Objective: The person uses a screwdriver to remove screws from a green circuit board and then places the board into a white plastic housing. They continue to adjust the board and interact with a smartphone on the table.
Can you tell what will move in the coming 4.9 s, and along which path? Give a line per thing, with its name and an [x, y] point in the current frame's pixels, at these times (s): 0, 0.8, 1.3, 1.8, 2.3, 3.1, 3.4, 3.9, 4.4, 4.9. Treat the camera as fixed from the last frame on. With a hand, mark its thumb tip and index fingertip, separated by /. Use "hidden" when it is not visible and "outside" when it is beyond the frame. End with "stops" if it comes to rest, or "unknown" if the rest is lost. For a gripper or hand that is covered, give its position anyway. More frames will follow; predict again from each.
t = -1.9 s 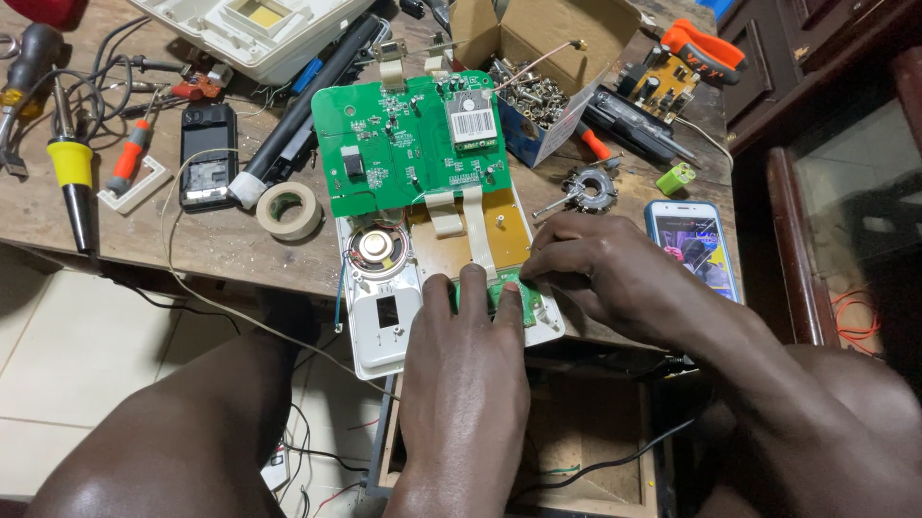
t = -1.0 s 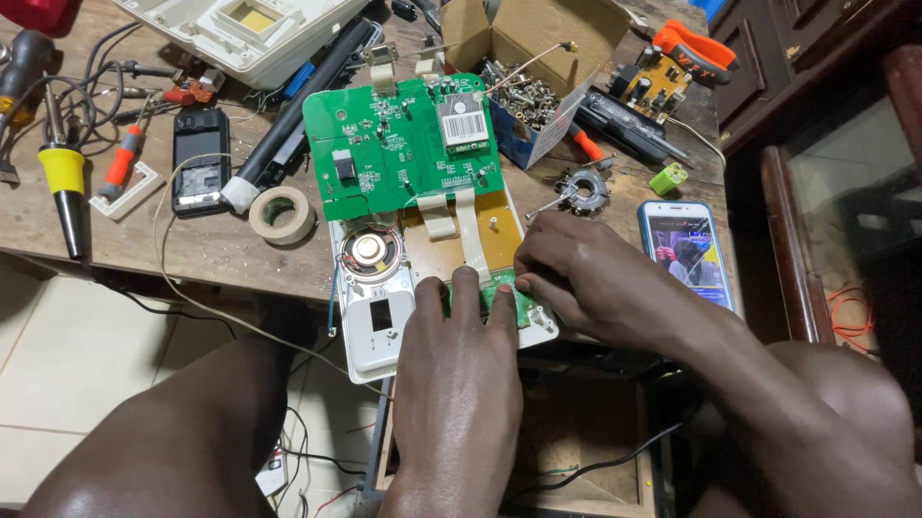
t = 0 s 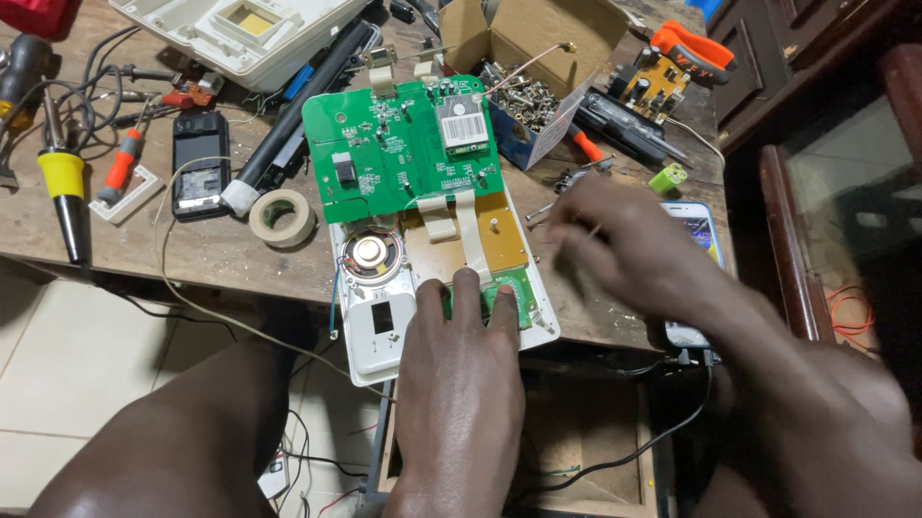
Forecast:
right hand: [554, 231]/[558, 234] [574, 202]/[580, 201] [581, 193]/[582, 207] [541, 271]/[539, 273] [524, 279]/[519, 277] [534, 278]/[524, 272] [527, 279]/[523, 273] [555, 231]/[556, 230] [601, 179]/[601, 175] [607, 200]/[598, 192]

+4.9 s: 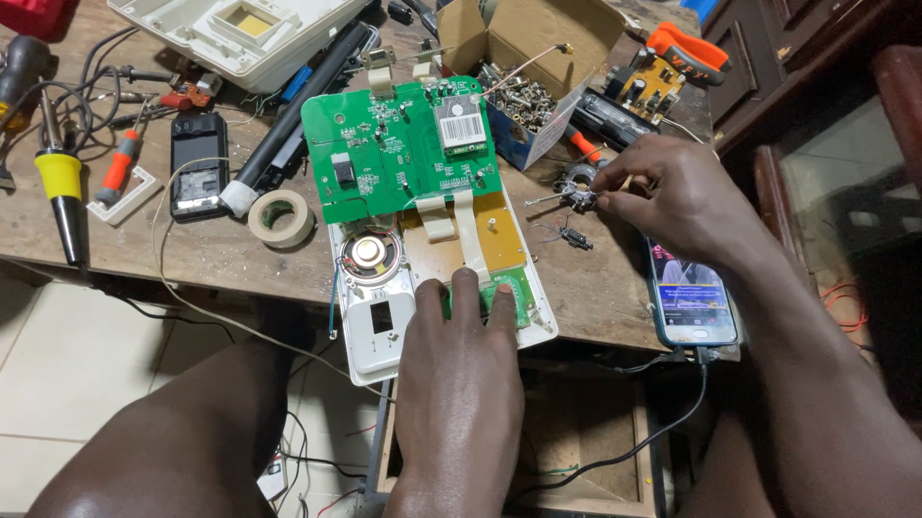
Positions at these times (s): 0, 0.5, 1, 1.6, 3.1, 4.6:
right hand: [605, 198]/[596, 190] [591, 205]/[592, 208] [594, 196]/[596, 200] [609, 201]/[607, 192] [576, 185]/[583, 207] [585, 173]/[586, 184]

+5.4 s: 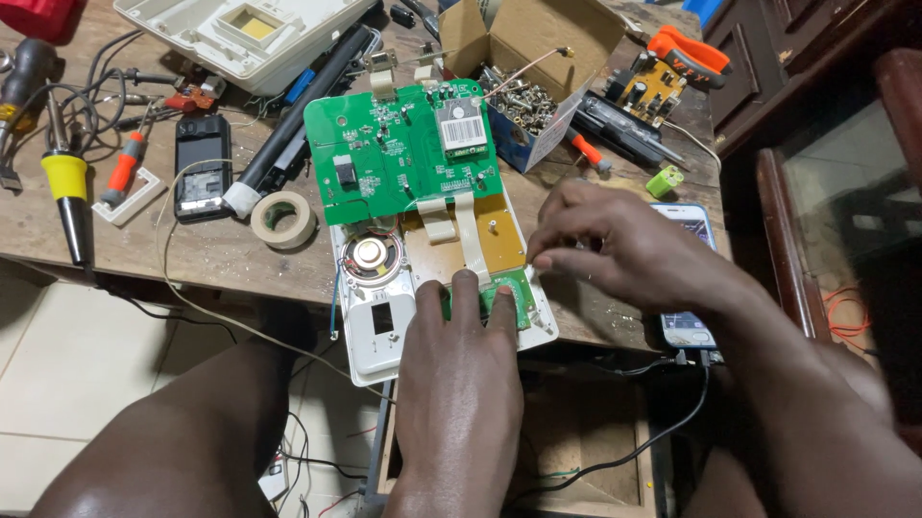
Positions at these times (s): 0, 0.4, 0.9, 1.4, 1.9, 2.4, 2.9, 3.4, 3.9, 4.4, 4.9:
thin metal screwdriver bit: [559, 241] [559, 241] [559, 241] [559, 241] [559, 241] [559, 241] [559, 241] [559, 241] [554, 239] [604, 163] [601, 162]
right hand: [535, 266]/[530, 261] [523, 278]/[519, 276] [521, 276]/[519, 273] [532, 267]/[523, 264] [523, 276]/[524, 280] [525, 279]/[519, 283] [563, 224]/[562, 221] [592, 205]/[592, 203] [568, 238]/[561, 223] [599, 180]/[595, 194] [617, 159]/[629, 126]

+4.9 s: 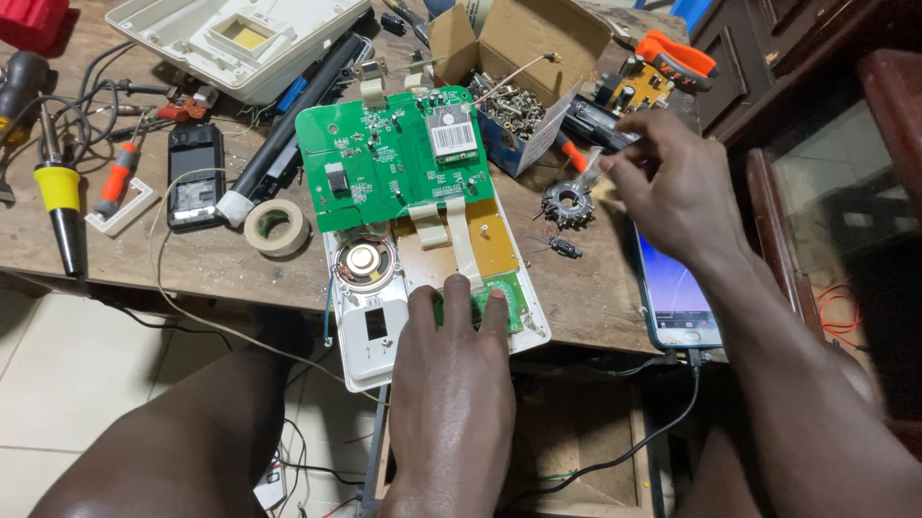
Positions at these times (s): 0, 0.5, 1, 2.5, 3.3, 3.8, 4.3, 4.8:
right hand: [606, 161]/[618, 128] [616, 190]/[610, 185] [603, 210]/[605, 203] [665, 242]/[653, 199] [665, 257]/[645, 209] [656, 197]/[658, 186] [646, 223]/[645, 201] [656, 243]/[643, 182]

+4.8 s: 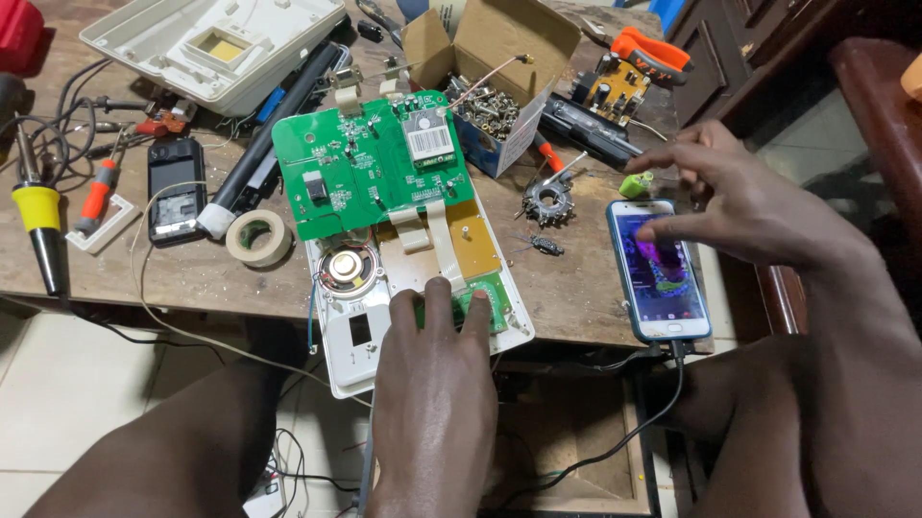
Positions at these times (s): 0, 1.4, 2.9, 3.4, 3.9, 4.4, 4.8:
right hand: [640, 237]/[626, 177] [599, 191]/[598, 184] [568, 210]/[557, 197] [568, 208]/[562, 200] [562, 198]/[567, 201] [574, 209]/[569, 209] [528, 254]/[525, 250]

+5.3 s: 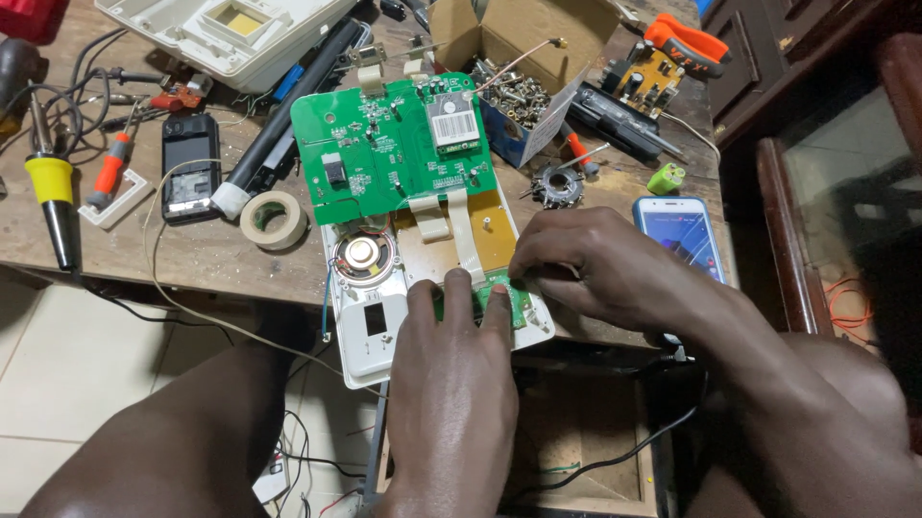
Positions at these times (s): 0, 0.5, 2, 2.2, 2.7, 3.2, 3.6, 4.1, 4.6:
left hand: [483, 343]/[492, 288] [478, 340]/[490, 290] [486, 337]/[493, 292] [483, 340]/[491, 290] [487, 342]/[495, 287] [484, 341]/[492, 289] [487, 366]/[496, 284] [482, 343]/[497, 283] [479, 348]/[495, 281]
right hand: [529, 280]/[514, 281] [526, 278]/[503, 277] [523, 280]/[516, 279] [520, 271]/[529, 281] [524, 272]/[521, 273] [522, 273]/[531, 282] [517, 276]/[535, 281] [514, 278]/[534, 281] [655, 153]/[666, 141]

